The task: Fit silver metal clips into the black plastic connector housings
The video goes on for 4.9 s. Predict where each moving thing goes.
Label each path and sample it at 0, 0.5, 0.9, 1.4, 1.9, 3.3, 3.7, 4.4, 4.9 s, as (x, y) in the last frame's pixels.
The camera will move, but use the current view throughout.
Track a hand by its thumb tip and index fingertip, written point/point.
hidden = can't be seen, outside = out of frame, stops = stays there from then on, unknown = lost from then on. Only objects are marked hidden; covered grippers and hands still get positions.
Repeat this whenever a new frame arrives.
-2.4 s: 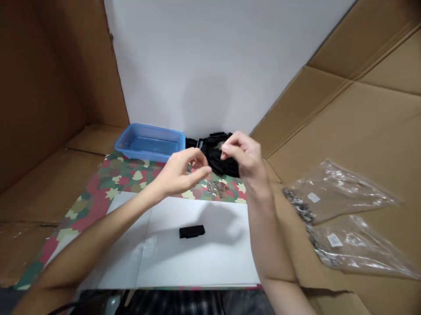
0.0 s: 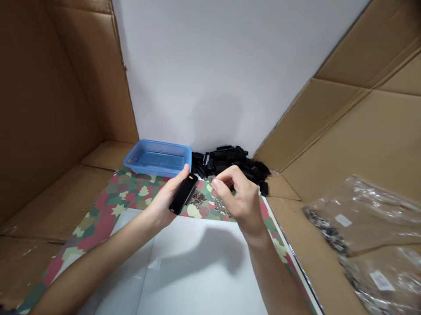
black plastic connector housing: (184, 193) (192, 208) (194, 212) (190, 210) (190, 198) (190, 187) (192, 187) (219, 170) (222, 168)
silver metal clip: (212, 182) (205, 191) (207, 193) (209, 195) hidden hidden hidden hidden hidden
left hand: (190, 163)/(191, 187) (204, 177)/(201, 202) (210, 185)/(209, 206) (205, 180)/(205, 208) (204, 198)/(198, 208) (205, 187)/(197, 190) (205, 187)/(195, 190) (181, 191)/(182, 191) (180, 196)/(181, 198)
right hand: (214, 179)/(216, 188) (210, 189)/(216, 198) (206, 194)/(209, 197) (206, 204)/(210, 202) (205, 201)/(207, 201) (204, 194)/(210, 189) (208, 191)/(212, 192) (224, 173)/(228, 172) (228, 171)/(233, 169)

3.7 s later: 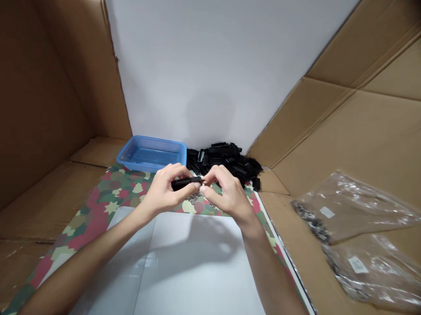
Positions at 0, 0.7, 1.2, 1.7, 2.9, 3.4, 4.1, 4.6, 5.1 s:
black plastic connector housing: (187, 183) (214, 166) (217, 165) (205, 174) (201, 175) (201, 170) (197, 178) (193, 184) (193, 185)
left hand: (200, 183)/(190, 185) (176, 188)/(177, 188) (175, 193)/(176, 195) (186, 171)/(181, 174) (192, 173)/(181, 171) (191, 164)/(186, 166) (190, 181)/(190, 175) (194, 187)/(195, 185) (194, 188)/(195, 187)
right hand: (203, 187)/(206, 188) (219, 169)/(223, 168) (222, 167)/(227, 165) (211, 178)/(216, 176) (206, 179)/(210, 177) (208, 174)/(209, 170) (204, 171)/(203, 167) (191, 186)/(195, 183) (192, 186)/(198, 184)

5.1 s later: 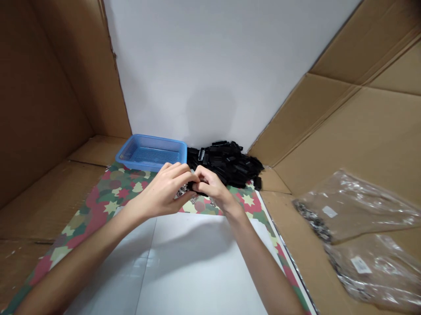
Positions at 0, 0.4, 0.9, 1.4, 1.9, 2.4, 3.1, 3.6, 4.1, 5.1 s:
black plastic connector housing: (193, 185) (197, 179) (198, 178) (197, 178) (193, 181) (185, 173) (189, 177) (191, 176) (193, 176) (204, 170)
flat silver metal clip: hidden hidden hidden hidden hidden (154, 214) (154, 222) (154, 226) (144, 217) (207, 174)
left hand: (194, 187)/(196, 187) (198, 187)/(194, 176) (199, 182)/(191, 180) (196, 181)/(191, 180) (192, 183)/(191, 177) (181, 162)/(169, 175) (148, 235)/(153, 221) (150, 227)/(146, 228) (143, 216)/(139, 217) (210, 171)/(199, 174)
right hand: (192, 186)/(198, 183) (197, 180)/(200, 178) (198, 180)/(200, 177) (197, 180)/(199, 177) (195, 176)/(196, 174) (201, 166)/(200, 170) (187, 179)/(190, 182) (189, 178)/(193, 181) (191, 175)/(193, 181) (206, 165)/(209, 169)

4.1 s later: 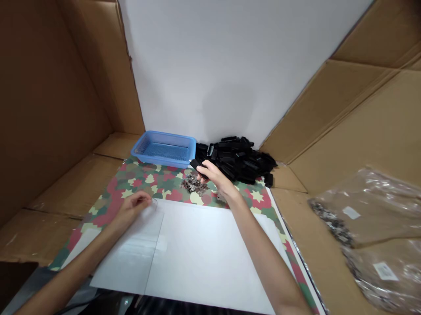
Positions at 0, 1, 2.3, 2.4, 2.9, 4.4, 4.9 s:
black plastic connector housing: (198, 167) (207, 160) (212, 161) (212, 161) (211, 161) (186, 157) (182, 146)
flat silver metal clip: (154, 201) (205, 160) (210, 160) (210, 160) (211, 166) (186, 160) (184, 146)
left hand: (153, 201)/(150, 202) (210, 160)/(202, 164) (211, 159)/(206, 163) (210, 159)/(206, 163) (212, 157)/(207, 161) (187, 152)/(182, 154) (186, 134)/(178, 150)
right hand: (196, 166)/(199, 172) (209, 156)/(213, 160) (213, 156)/(215, 161) (213, 156)/(216, 162) (214, 156)/(211, 160) unknown

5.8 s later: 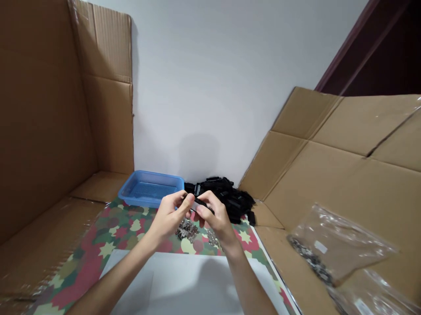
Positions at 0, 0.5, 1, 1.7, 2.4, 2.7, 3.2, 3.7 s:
flat silver metal clip: (195, 207) (199, 207) (202, 204) (202, 206) (203, 210) (203, 208) (202, 209) (199, 207)
left hand: (196, 192)/(189, 211) (200, 200)/(195, 207) (201, 202)/(196, 203) (202, 202)/(197, 208) (201, 214)/(202, 209) (202, 211)/(200, 208) (203, 205)/(199, 204) (203, 208)/(199, 204)
right hand: (195, 204)/(196, 206) (198, 207)/(197, 206) (201, 204)/(200, 201) (200, 206)/(198, 201) (206, 206)/(204, 206) (205, 206)/(201, 204) (202, 206)/(199, 204) (202, 201)/(201, 202)

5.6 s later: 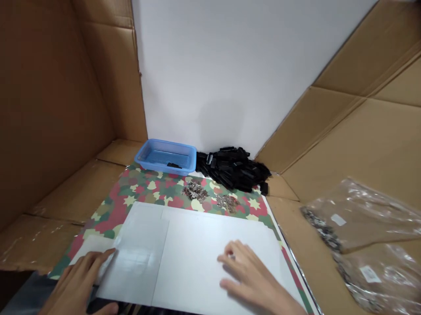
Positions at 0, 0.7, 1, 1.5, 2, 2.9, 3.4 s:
right hand: (222, 278)/(222, 267) (243, 195)/(243, 197) (229, 182)/(229, 182) (228, 247)/(228, 249) (222, 199)/(227, 192) (220, 201)/(222, 203) (224, 201)/(226, 204)

